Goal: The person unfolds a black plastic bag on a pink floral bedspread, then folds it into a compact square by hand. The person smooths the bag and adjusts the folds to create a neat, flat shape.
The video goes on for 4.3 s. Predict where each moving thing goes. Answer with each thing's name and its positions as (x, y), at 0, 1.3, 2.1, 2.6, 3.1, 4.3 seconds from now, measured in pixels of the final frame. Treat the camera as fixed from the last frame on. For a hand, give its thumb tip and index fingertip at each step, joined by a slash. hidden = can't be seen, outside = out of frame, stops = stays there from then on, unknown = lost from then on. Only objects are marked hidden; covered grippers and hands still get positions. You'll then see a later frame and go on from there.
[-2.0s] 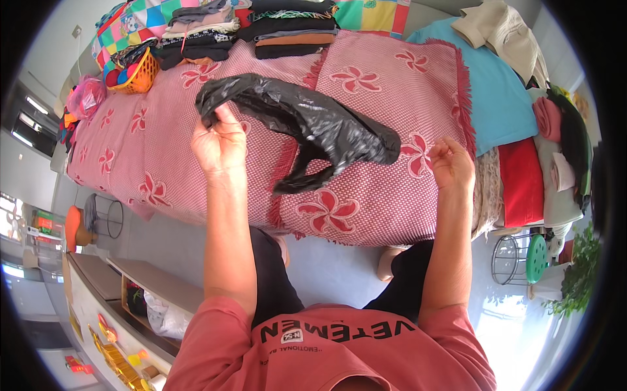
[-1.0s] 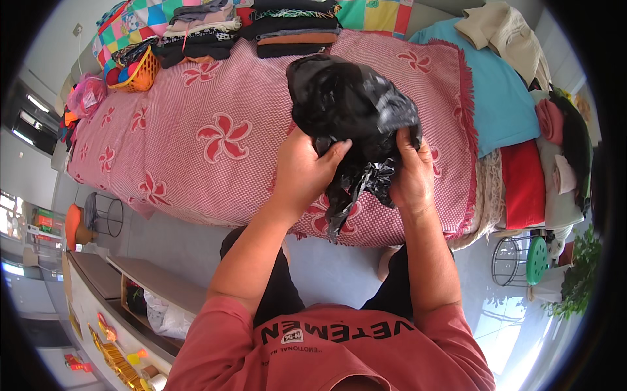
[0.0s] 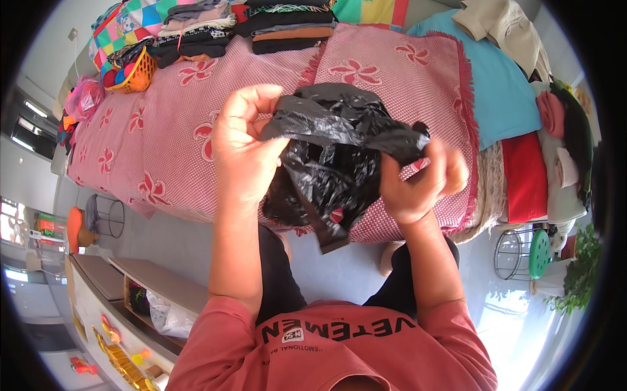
black plastic bag: (331, 152) (399, 178) (399, 184) (361, 160) (305, 116) (405, 172)
left hand: (293, 116)/(276, 88) (379, 256)/(390, 206) (336, 132)/(335, 113) (253, 89)/(267, 86) (216, 109)/(233, 102) (315, 190)/(318, 91)
right hand: (392, 151)/(432, 137) (398, 182)/(384, 155) (428, 175)/(407, 146) (453, 143)/(433, 111) (392, 175)/(427, 116) (468, 112)/(449, 110)

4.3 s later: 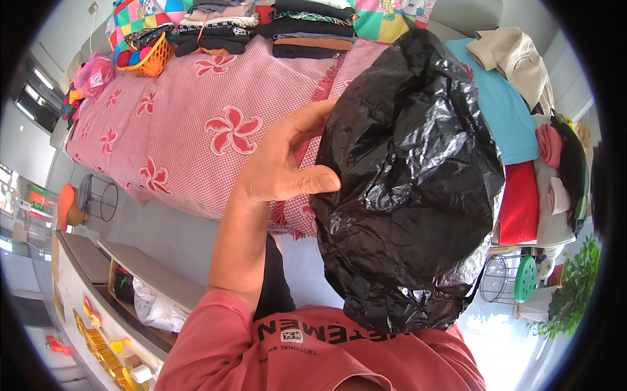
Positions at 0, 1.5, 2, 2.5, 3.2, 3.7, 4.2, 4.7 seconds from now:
black plastic bag: (409, 186) (323, 127) (351, 137) (381, 164) (353, 131) (342, 141) (345, 136) (345, 142)
left hand: (338, 190)/(344, 101) (261, 100)/(273, 97) (279, 115)/(287, 110) (307, 132)/(310, 88) (243, 97)/(242, 81) (243, 90)/(239, 82) (258, 97)/(253, 87) (227, 89)/(238, 94)
right hand: (471, 137)/(453, 133) (466, 142)/(444, 128) (421, 141)/(423, 126) (449, 162)/(436, 157) (494, 147)/(478, 125) (450, 144)/(442, 137) (464, 144)/(471, 124) (488, 138)/(486, 135)

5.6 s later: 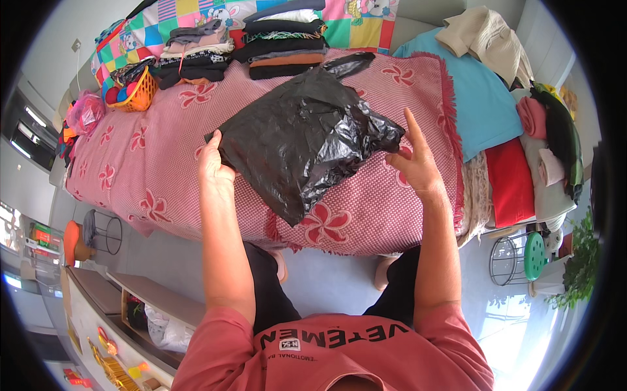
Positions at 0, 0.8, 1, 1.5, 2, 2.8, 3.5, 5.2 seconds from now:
black plastic bag: (299, 137) (346, 126) (353, 123) (342, 127) (328, 123) (321, 135) (312, 133) (338, 155)
left hand: (217, 127)/(229, 130) (348, 214)/(329, 158) (322, 178)/(279, 142) (291, 152)/(286, 142) (255, 145)/(258, 132) (242, 153)/(242, 140) (351, 203)/(363, 168) (336, 177)/(326, 145)
right hand: (387, 156)/(404, 113) (411, 127)/(410, 125) (414, 126)/(414, 127) (403, 130)/(402, 130) (433, 156)/(429, 145) (419, 191)/(417, 189) (404, 156)/(414, 135) (343, 167)/(352, 136)

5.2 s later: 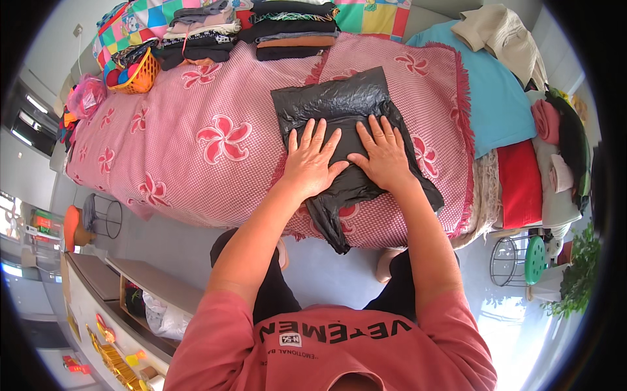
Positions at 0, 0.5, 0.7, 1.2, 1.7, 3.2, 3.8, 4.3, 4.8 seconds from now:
black plastic bag: (347, 142) (348, 142) (349, 143) (351, 140) (351, 146) (344, 177) (349, 180) (349, 180) (357, 184)
left hand: (344, 165)/(335, 131) (297, 131)/(273, 109) (344, 159)/(336, 128) (341, 181)/(335, 144) (301, 117)/(284, 116) (324, 136)/(309, 112) (310, 117)/(294, 99) (283, 126)/(273, 120) (285, 132)/(267, 134)
right hand: (351, 154)/(362, 123) (406, 140)/(422, 116) (367, 149)/(373, 114) (378, 162)/(389, 130) (411, 150)/(427, 143) (362, 144)/(376, 116) (397, 121)/(407, 111) (432, 137)/(439, 131) (443, 149)/(438, 117)

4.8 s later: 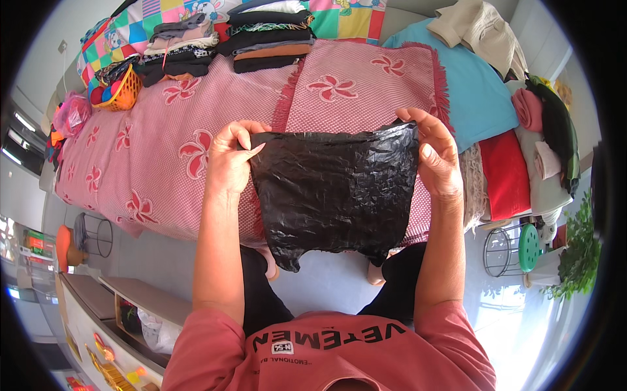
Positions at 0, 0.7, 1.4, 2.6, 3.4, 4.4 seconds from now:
black plastic bag: (335, 191) (333, 196) (328, 196) (342, 193) (314, 213) (286, 206)
left hand: (262, 144)/(244, 147) (266, 157)/(250, 157) (260, 154)/(243, 153) (277, 135)/(275, 139) (310, 159)/(305, 162) (268, 128)/(261, 134)
right hand: (420, 148)/(414, 116) (416, 140)/(419, 113) (418, 138)/(402, 126) (412, 134)/(414, 119) (341, 169)/(335, 137) (327, 204)/(327, 187)

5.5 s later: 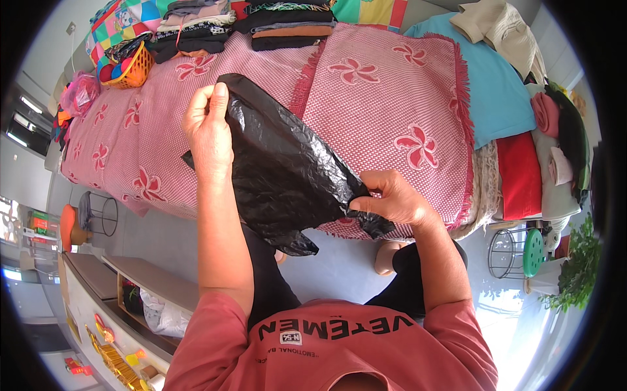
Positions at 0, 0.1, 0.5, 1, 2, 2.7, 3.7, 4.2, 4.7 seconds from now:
black plastic bag: (282, 166) (284, 164) (319, 157) (338, 152) (341, 152) (377, 161) (360, 164) (374, 151) (356, 155)
left hand: (221, 83)/(228, 90) (216, 84)/(223, 91) (238, 89)/(242, 98) (262, 107)/(264, 118) (273, 129)/(273, 125) (289, 144)/(287, 147) (286, 145)/(284, 148) (297, 133)/(291, 123) (337, 171)/(321, 129)
right hand: (356, 204)/(361, 198) (366, 193)/(371, 189) (419, 144)/(425, 124) (407, 121)/(431, 96) (423, 181)/(428, 147) (335, 158)/(336, 122) (363, 117)/(380, 81) (302, 191)/(306, 149) (376, 148)/(388, 113)

